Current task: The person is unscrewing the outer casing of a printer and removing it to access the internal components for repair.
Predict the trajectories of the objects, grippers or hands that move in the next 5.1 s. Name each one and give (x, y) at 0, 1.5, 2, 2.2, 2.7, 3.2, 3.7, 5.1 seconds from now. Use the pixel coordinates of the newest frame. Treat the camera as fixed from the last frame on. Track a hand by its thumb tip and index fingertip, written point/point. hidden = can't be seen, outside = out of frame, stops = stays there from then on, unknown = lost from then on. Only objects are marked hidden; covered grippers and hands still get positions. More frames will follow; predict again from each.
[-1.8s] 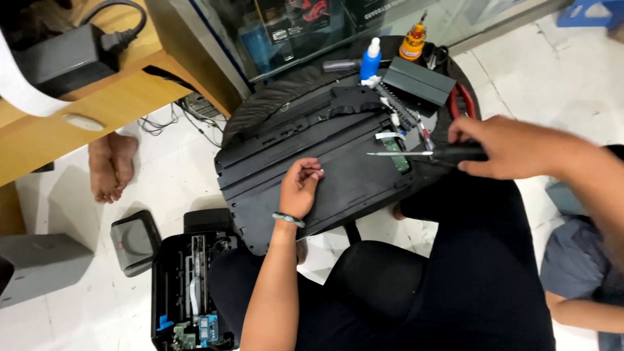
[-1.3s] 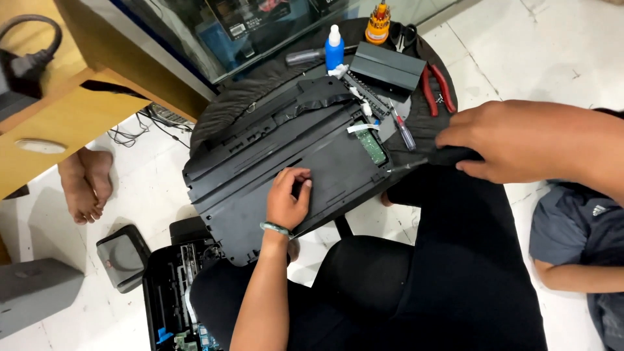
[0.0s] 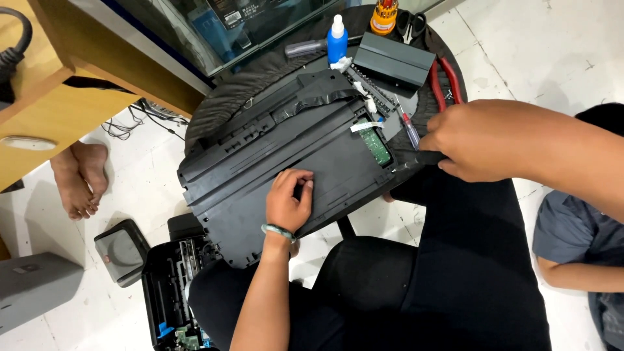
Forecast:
black-handled screwdriver: (425, 158) hidden hidden (384, 142) (411, 153) (416, 170) (423, 160) (419, 174)
left hand: (308, 182)/(312, 178) (310, 181)/(313, 176) (333, 185)/(338, 175) (385, 193)/(379, 160) (388, 179)/(381, 165) (384, 176)/(384, 168) (395, 176)/(384, 169) (394, 178)/(383, 170)
right hand: (445, 167)/(440, 154) (399, 190)/(418, 181) (411, 178)/(417, 180) (407, 175)/(391, 156) (396, 172)/(403, 137) (398, 187)/(407, 146) (398, 168)/(408, 150) (420, 183)/(408, 149)

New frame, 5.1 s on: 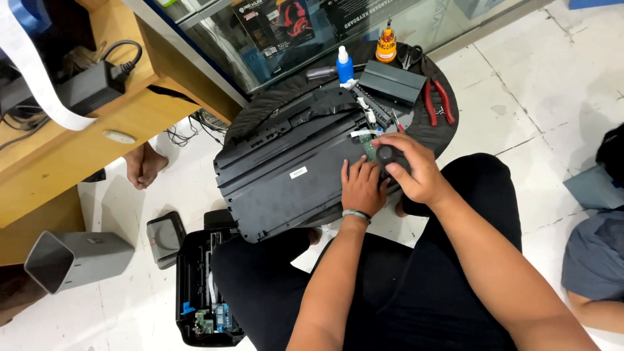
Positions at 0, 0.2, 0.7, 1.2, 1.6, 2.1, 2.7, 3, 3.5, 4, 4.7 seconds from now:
black-handled screwdriver: (386, 157) (383, 160) (399, 147) (387, 161) (400, 148) (392, 164) (407, 156) (393, 164) (395, 163) (397, 170) (401, 158)
left hand: (389, 179)/(379, 170) (388, 178)/(378, 172) (373, 191)/(377, 166) (374, 188)/(362, 152) stops
right hand: (386, 164)/(379, 137) (378, 167)/(374, 142) (398, 154)/(392, 130) (388, 162)/(378, 153) (386, 158)/(397, 138) (391, 169)/(375, 160) (386, 169)/(396, 140) (379, 175)/(389, 156) (391, 174)/(386, 157) (380, 163)/(397, 167) (402, 160)/(385, 146)

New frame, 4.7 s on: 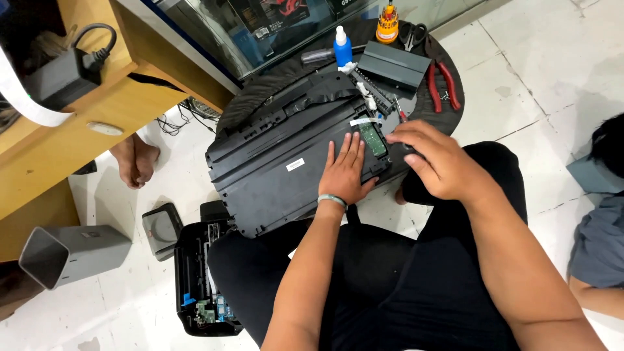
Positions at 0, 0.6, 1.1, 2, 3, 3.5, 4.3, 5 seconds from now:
black-handled screwdriver: (408, 151) (417, 139) (402, 156) (393, 157) (409, 146) (390, 169) (396, 160) (404, 158)
left hand: (377, 179)/(363, 141) (377, 179)/(365, 140) (377, 178)/(364, 140) (379, 181)/(381, 146) (385, 175)/(360, 136) (381, 175)/(360, 136) unknown
right hand: (409, 154)/(390, 138) (397, 144)/(416, 125) (388, 169)/(399, 144) (380, 170)/(388, 147) (395, 158)/(405, 137) (382, 187)/(382, 161) (384, 176)/(394, 150) (389, 164)/(410, 150)

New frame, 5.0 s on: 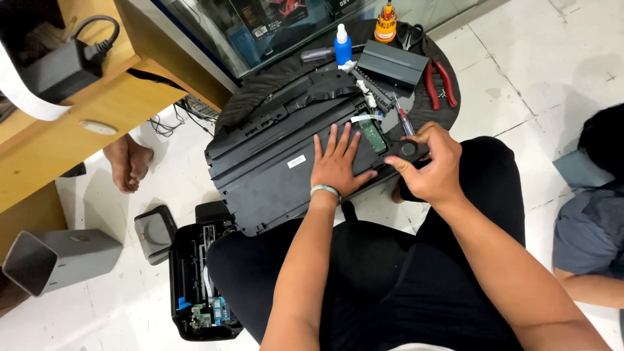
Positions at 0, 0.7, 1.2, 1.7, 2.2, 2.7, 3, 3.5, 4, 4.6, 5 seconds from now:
black-handled screwdriver: (406, 151) (400, 159) (404, 139) (395, 156) (390, 152) (394, 150) (385, 161) (428, 125) (370, 118) (320, 166) (312, 158)
left hand: (377, 174)/(359, 133) (376, 174)/(358, 132) (376, 174)/(359, 133) (376, 174)/(359, 133) (375, 175)/(359, 133) (377, 174)/(359, 133) (376, 174)/(359, 133) (375, 176)/(358, 132) (344, 161)/(335, 138) (313, 160)/(318, 155) (309, 157)/(313, 153)
right hand: (391, 157)/(412, 143) (398, 172)/(384, 154) (397, 151)/(395, 111) (383, 168)/(380, 152) (373, 160)/(380, 142) (378, 150)/(391, 139) (370, 169)/(380, 142) (446, 109)/(464, 91) (404, 119)/(410, 120) (449, 83)/(454, 80) (453, 93)/(457, 87)

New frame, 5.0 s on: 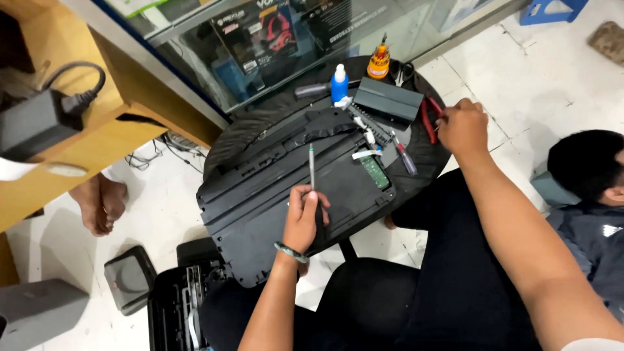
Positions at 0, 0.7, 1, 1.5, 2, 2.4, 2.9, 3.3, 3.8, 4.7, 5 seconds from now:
black-handled screwdriver: (313, 195) (294, 185) (299, 183) (310, 184) (310, 187) (303, 186) (375, 168) (358, 189) (361, 185) (378, 157) (391, 172)
small metal screw: hidden hidden hidden hidden (340, 197) (324, 199) hidden hidden hidden hidden hidden
left hand: (310, 194)/(313, 190) (289, 186)/(295, 183) (298, 184)/(303, 185) (326, 196)/(331, 187) (340, 202)/(338, 193) (323, 199)/(323, 197) (338, 209)/(337, 205) (344, 220)/(342, 219) (343, 220)/(340, 221) (345, 222)/(344, 219) (344, 221)/(345, 220)
right hand: (442, 122)/(445, 117) (440, 120)/(447, 120) (444, 109)/(446, 108) (372, 169)/(372, 167) (342, 195)/(343, 196) (330, 234)/(329, 201) (364, 194)/(363, 180) (354, 212)/(355, 207) (357, 206)/(360, 200) (392, 164)/(411, 140) (415, 174)/(434, 133)

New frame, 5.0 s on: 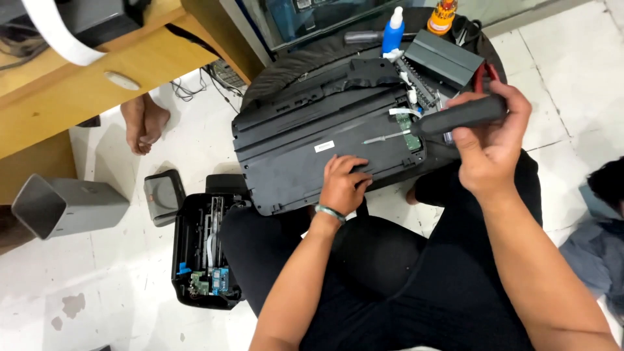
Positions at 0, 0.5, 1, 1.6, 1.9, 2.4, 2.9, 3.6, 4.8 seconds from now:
black-handled screwdriver: (434, 125) (400, 156) (396, 158) (397, 157) (394, 159) (388, 169) (380, 173) (377, 162) (387, 164)
right hand: (459, 130)/(492, 89) (406, 158)/(419, 129) (398, 161)/(407, 134) (398, 161)/(407, 134) (390, 164)/(399, 138) (377, 179)/(388, 155) (366, 181)/(382, 163) (392, 172)/(392, 132) (377, 182)/(371, 151)

